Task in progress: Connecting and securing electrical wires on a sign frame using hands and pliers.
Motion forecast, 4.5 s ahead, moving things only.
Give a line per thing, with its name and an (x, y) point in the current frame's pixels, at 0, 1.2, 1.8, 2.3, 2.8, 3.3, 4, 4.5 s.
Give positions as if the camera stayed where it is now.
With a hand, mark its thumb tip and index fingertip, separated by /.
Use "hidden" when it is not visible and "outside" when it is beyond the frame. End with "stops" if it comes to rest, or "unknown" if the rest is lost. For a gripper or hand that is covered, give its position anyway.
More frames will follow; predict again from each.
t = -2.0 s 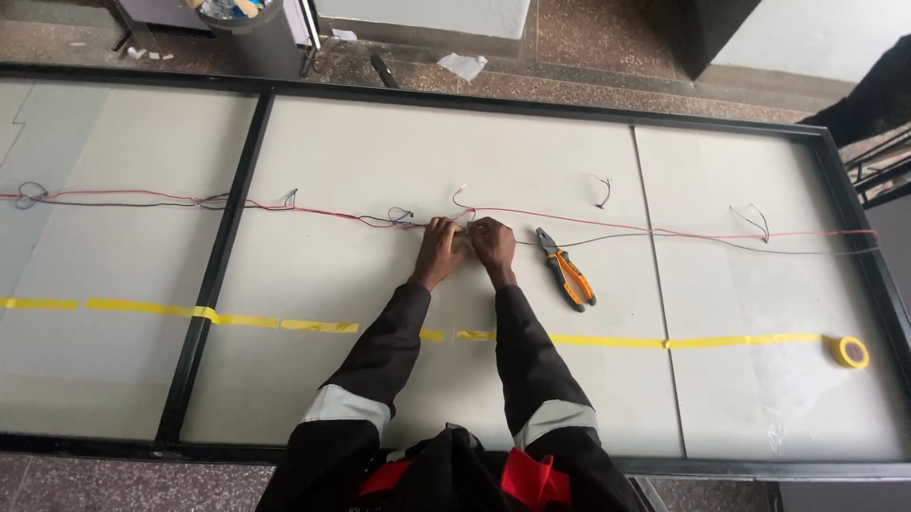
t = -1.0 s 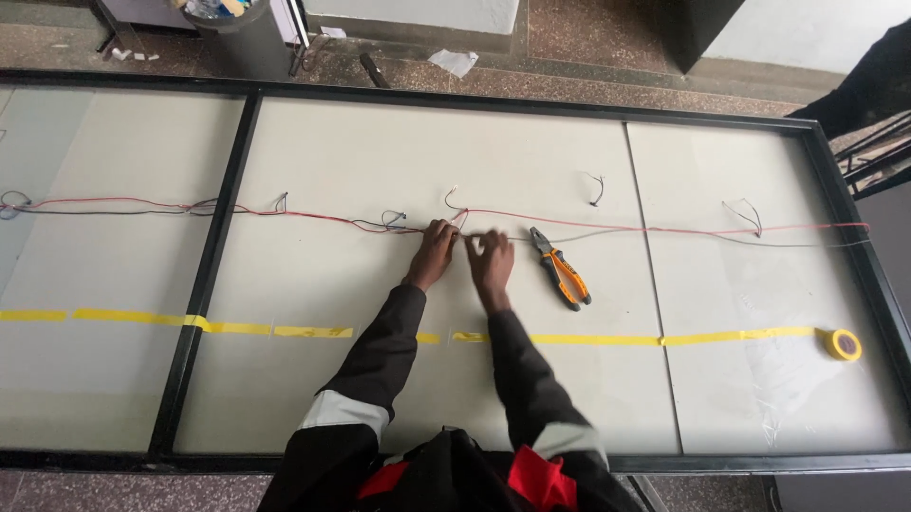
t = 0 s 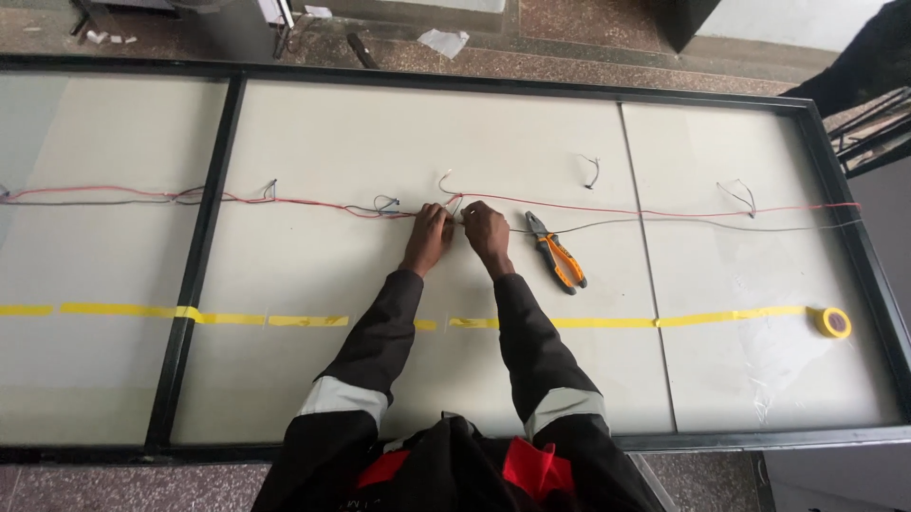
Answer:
right hand: (465, 210)/(467, 211) (467, 221)/(466, 220) (465, 223)/(467, 226) (457, 226)/(459, 231) (461, 219)/(459, 219) (453, 228)/(458, 223) (457, 217)/(462, 224) (461, 229)/(464, 228)

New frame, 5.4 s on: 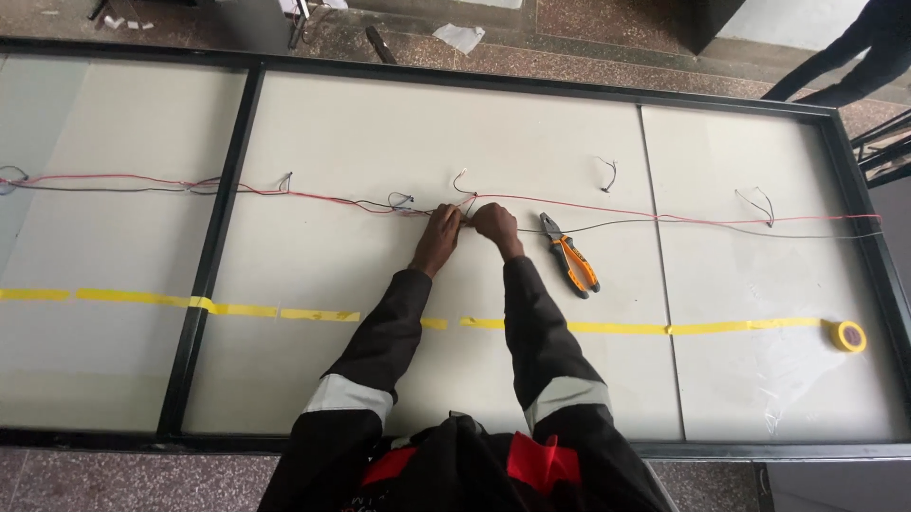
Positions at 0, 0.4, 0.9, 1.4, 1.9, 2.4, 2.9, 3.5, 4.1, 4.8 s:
long red wire: (478, 195) (478, 195) (478, 195) (478, 195) (478, 195) (478, 195) (478, 195) (478, 195) (475, 185) (463, 160)
left hand: (462, 221)/(464, 220) (463, 224)/(469, 221) (466, 220)/(470, 217) (468, 218)/(467, 218) (469, 218)/(464, 217) (468, 218)/(463, 217) (461, 216)/(468, 213) (467, 219)/(463, 218) (458, 184)/(456, 190) (459, 157)/(463, 160)
right hand: (475, 222)/(472, 222) (477, 214)/(474, 224) (474, 232)/(474, 223) (470, 221)/(466, 221) (489, 204)/(490, 202) (466, 214)/(468, 217) (484, 227)/(475, 221) (470, 216)/(468, 219) (482, 190)/(477, 188) (460, 187)/(459, 189)

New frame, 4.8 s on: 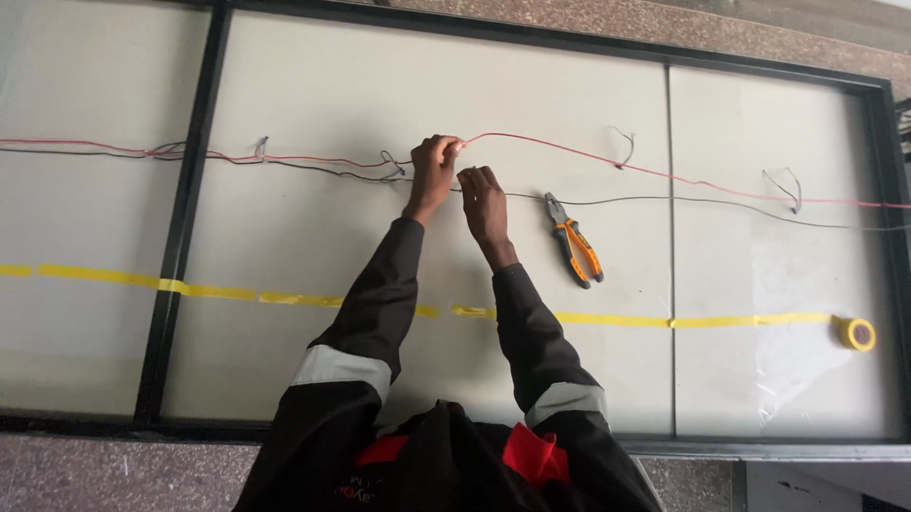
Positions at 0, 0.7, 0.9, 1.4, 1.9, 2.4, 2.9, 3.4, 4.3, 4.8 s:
long red wire: (464, 144) (477, 179) (473, 183) (469, 183) (454, 177) (458, 177) (460, 175) (457, 177) (463, 182) (468, 180)
left hand: (460, 141)/(465, 144) (475, 188)/(470, 182) (469, 195)/(467, 190) (463, 191)/(462, 187) (443, 180)/(452, 171) (451, 183)/(458, 179) (456, 183)/(458, 179) stops
right hand: (460, 176)/(458, 178) (475, 192)/(483, 189) (471, 207)/(480, 212) (476, 192)/(488, 189) (458, 178)/(459, 174) (458, 172)/(456, 168) (460, 170)/(464, 169) (454, 171)/(461, 171) (470, 180)/(472, 192) (463, 193)/(466, 195)

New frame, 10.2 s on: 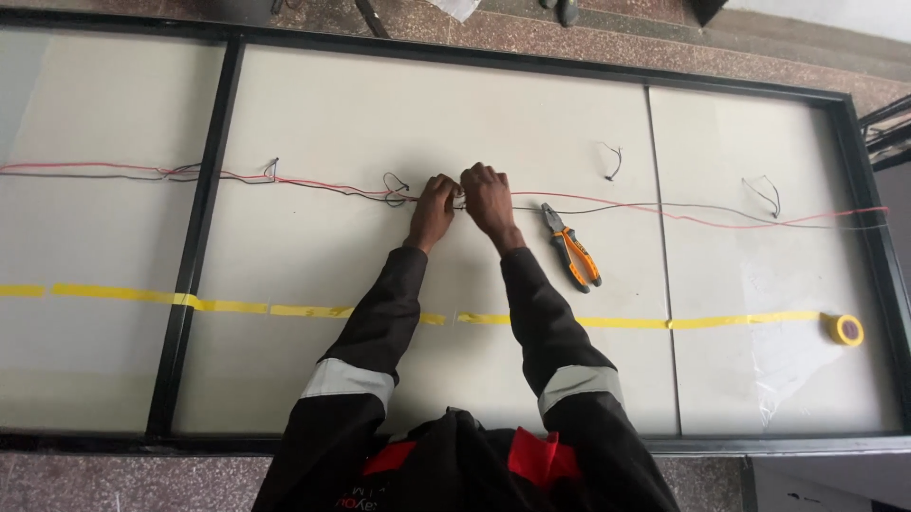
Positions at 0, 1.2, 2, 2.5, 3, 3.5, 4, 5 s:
long red wire: (461, 189) (465, 185) (464, 180) (458, 181) (454, 179) (451, 179) (451, 183) (454, 173)
left hand: (453, 193)/(462, 192) (453, 181)/(454, 181) (450, 178)/(451, 180) (447, 176)/(452, 175) (444, 177)/(448, 176) (445, 176)/(449, 175) (447, 178)/(448, 176) (421, 176)/(428, 173)
right hand: (468, 185)/(465, 184) (458, 192)/(467, 175) (454, 179)/(457, 182) (468, 174)/(465, 175) (452, 178)/(451, 180) (457, 176)/(450, 182) (452, 179)/(449, 180) (593, 172)/(602, 179)

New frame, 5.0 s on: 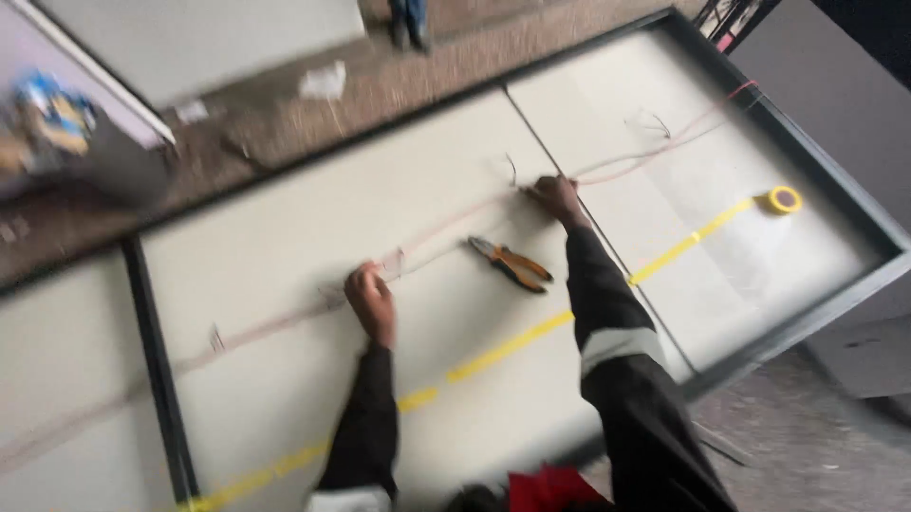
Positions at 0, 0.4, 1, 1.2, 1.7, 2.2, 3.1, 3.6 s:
long red wire: (401, 252) (440, 234) (525, 226) (535, 231) (518, 220) (512, 206) (524, 201) (520, 208)
long black wire: (413, 272) (438, 258) (536, 231) (546, 235) (525, 224) (524, 241) stops
orange-handled pliers: (510, 263) (510, 263) (510, 263) (510, 263) (510, 263) (530, 271) (581, 230) (602, 237)
left hand: (374, 274)/(379, 269) (516, 229)/(495, 205) (529, 225)/(525, 226) (531, 232)/(531, 229) (529, 222)/(527, 219) (520, 207)/(526, 202) (533, 190)/(524, 196) (530, 198)/(522, 198)
right hand: (521, 187)/(532, 188) (547, 201)/(549, 200) (560, 216)/(556, 209) (574, 215)/(575, 212) (556, 205)/(561, 205) (536, 293)/(547, 269) (584, 234)/(574, 231) (605, 237)/(585, 236)

